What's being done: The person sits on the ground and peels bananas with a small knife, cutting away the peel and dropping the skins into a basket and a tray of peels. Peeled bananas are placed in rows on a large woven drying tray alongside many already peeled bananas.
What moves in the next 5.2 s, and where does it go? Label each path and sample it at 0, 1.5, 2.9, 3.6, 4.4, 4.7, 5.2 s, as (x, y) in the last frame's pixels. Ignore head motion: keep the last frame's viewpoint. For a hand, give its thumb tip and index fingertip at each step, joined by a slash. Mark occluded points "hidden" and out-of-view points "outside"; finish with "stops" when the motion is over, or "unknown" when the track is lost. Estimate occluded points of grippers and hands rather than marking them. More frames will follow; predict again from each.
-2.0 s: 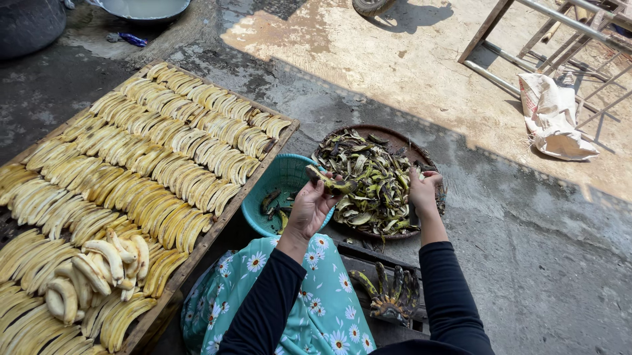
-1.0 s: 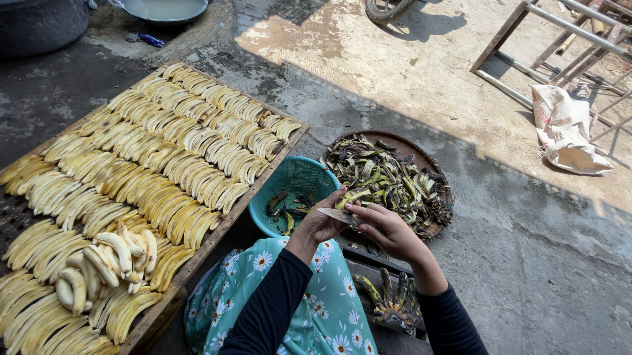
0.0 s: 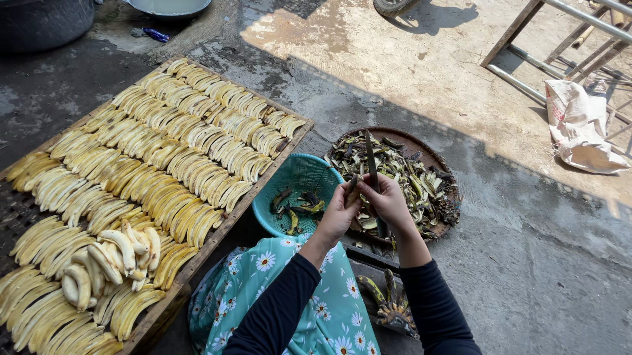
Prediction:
small knife: (374, 179) (368, 187) (348, 189) (366, 187) (375, 202) (380, 185) (383, 193)
green-skinned banana: (351, 189) (351, 195) (331, 190) (342, 194) (348, 194) (356, 186) (362, 186)
left hand: (360, 197)/(358, 184) (355, 192)/(350, 182) (350, 193)/(338, 182) (357, 202)/(353, 191) (349, 192)/(356, 190) (356, 196)/(362, 189) (359, 200)/(362, 186)
right hand: (361, 185)/(361, 183) (356, 184)/(357, 181) (355, 206)/(354, 197) (368, 198)/(371, 190) (363, 207)/(360, 199) (364, 203)/(363, 193) (370, 204)/(370, 199)

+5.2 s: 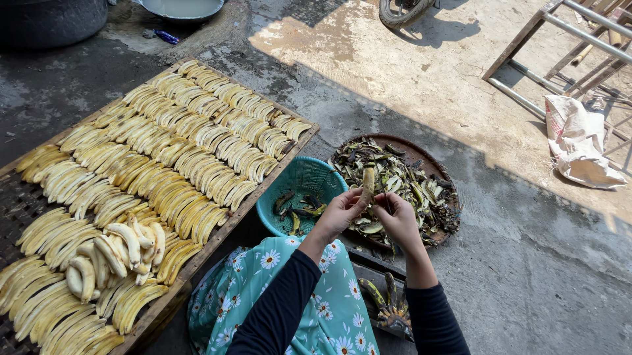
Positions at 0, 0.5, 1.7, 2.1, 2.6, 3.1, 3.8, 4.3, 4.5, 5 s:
small knife: (388, 195) (408, 197) (333, 227) (336, 221) (342, 215) (356, 194) (448, 268) (456, 295) (456, 307) (441, 343)
green-skinned banana: (367, 188) (352, 185) (325, 210) (331, 211) (336, 212) (335, 202) (171, 244) (90, 278) stops
left hand: (365, 201)/(367, 188) (334, 180)/(332, 164) (306, 179)/(318, 182) (317, 183)/(327, 188) (322, 185)/(332, 189) (344, 194)/(344, 175) (147, 213)/(148, 218) (177, 180)/(167, 169) (339, 185)/(355, 149) (409, 331)/(422, 311)
right hand: (375, 206)/(375, 201) (406, 191)/(413, 178) (334, 238)/(334, 215) (337, 229)/(337, 207) (340, 216)/(337, 193) (353, 201)/(360, 169) (444, 273)/(470, 266) (450, 303)/(474, 293) (450, 313)/(474, 303) (431, 318)/(430, 325)

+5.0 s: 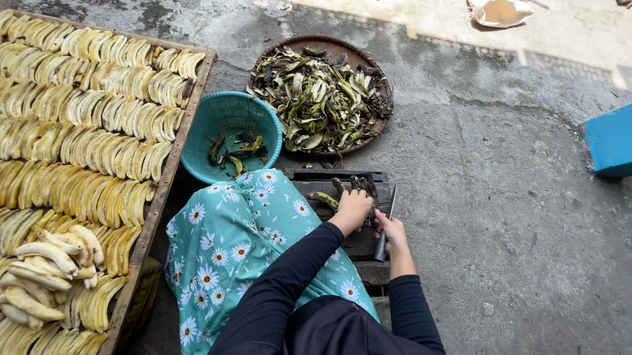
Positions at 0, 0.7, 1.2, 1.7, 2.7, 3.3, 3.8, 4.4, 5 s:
small knife: (387, 222) (398, 197) (345, 161) (350, 149) (293, 159) (291, 157) (322, 153) (346, 125) (271, 157)
dark-skinned banana: (363, 193) (377, 179) (334, 154) (344, 151) (266, 134) (266, 137) (286, 138) stops
left hand: (360, 223)/(368, 202) (374, 184)/(370, 166) (331, 153)/(333, 132) (330, 161)/(335, 146) (278, 132)/(238, 113) (279, 138)/(233, 118) (285, 142)/(273, 112) (291, 140)/(282, 127) (288, 145)/(271, 139)
right hand: (375, 206)/(376, 211) (379, 197)/(386, 189) (347, 174)/(362, 146) (353, 156)/(347, 150) (300, 174)/(301, 135) (297, 172)/(299, 141) (318, 149)/(308, 134) (335, 93)/(340, 74) (287, 175)/(281, 142)

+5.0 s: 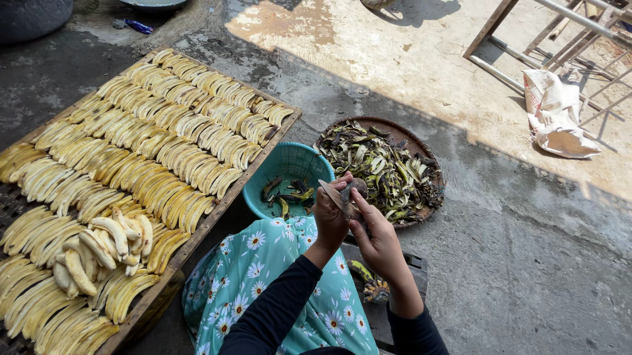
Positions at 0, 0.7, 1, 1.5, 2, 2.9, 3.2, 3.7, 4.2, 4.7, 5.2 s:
small knife: (341, 202) (412, 177) (408, 189) (343, 212) (341, 208) (403, 183) (417, 152) (343, 189) (421, 147) (350, 192) (396, 175)
dark-skinned banana: (354, 191) (333, 180) (336, 180) (344, 183) (342, 180) (349, 195) (347, 191) (340, 192) (352, 197) (344, 197) (352, 198)
left hand: (356, 197)/(343, 188) (326, 175)/(331, 171) (329, 174)/(341, 174) (336, 176)/(346, 175) (338, 175)/(345, 170) (347, 185)/(357, 180) (341, 179)/(351, 176) (335, 179)/(343, 176) (351, 188)/(359, 184) (341, 182)/(350, 180) (349, 189)/(358, 186)
right hand: (350, 222)/(354, 192) (411, 175)/(427, 163) (408, 174)/(416, 161) (354, 224)/(350, 187) (352, 221)/(348, 189) (399, 177)/(395, 157) (416, 148)/(438, 128) (360, 200)/(350, 174) (421, 156)/(429, 143) (362, 203)/(356, 171) (392, 174)/(384, 157)

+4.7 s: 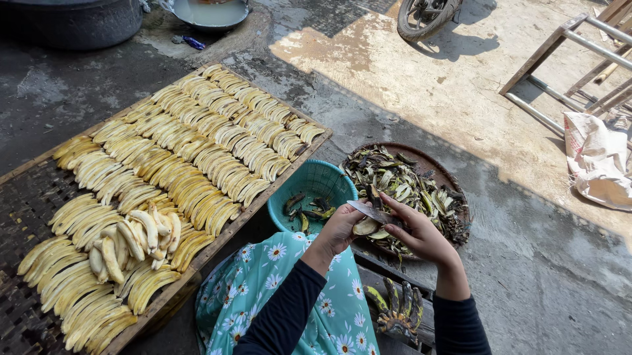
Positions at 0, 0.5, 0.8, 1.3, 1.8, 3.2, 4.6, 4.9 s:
small knife: (376, 215) (423, 204) (464, 201) (386, 210) (394, 202) (375, 203) (428, 198) (426, 181)
dark-skinned banana: (368, 219) (376, 221) (367, 214) (365, 202) (370, 215) (357, 209) (349, 201) (355, 205)
left hand: (367, 204)/(375, 203) (374, 212)/(383, 210) (367, 199)/(377, 197) (369, 205)/(366, 199) (365, 203)/(370, 201) (363, 204)/(346, 197) (342, 189)/(343, 182) (357, 193)/(359, 186)
right hand: (388, 227)/(384, 195) (419, 202)/(413, 185) (463, 200)/(486, 192) (376, 208)/(375, 201) (385, 202)/(382, 203) (371, 213)/(377, 207) (409, 195)/(411, 196) (407, 187)/(425, 174)

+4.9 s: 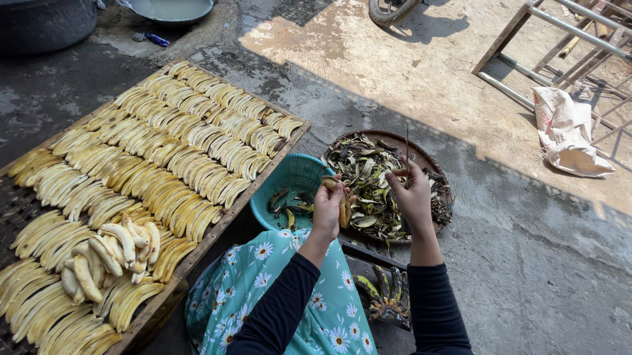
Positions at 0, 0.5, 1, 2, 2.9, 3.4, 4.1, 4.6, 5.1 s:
small knife: (407, 168) (386, 173) (413, 184) (203, 210) (87, 329) (98, 314) (73, 322) (66, 324) (67, 324)
dark-skinned banana: (339, 198) (335, 202) (324, 196) (172, 207) outside (78, 342) (68, 321) (61, 319) (67, 319)
left hand: (340, 186)/(341, 178) (324, 187)/(333, 185) (297, 185)/(313, 179) (181, 198)/(161, 198) (86, 338)/(42, 351) (110, 325)/(67, 324) (17, 320)/(32, 303) (1, 317)/(24, 301) (22, 308)/(43, 298)
right hand: (389, 176)/(405, 161) (370, 172)/(370, 174) (397, 180)/(414, 160) (189, 218)/(193, 221) (103, 327)/(97, 318) (114, 322)/(111, 305) (77, 322)/(61, 308) (81, 327)/(58, 316) (87, 322)/(66, 310)

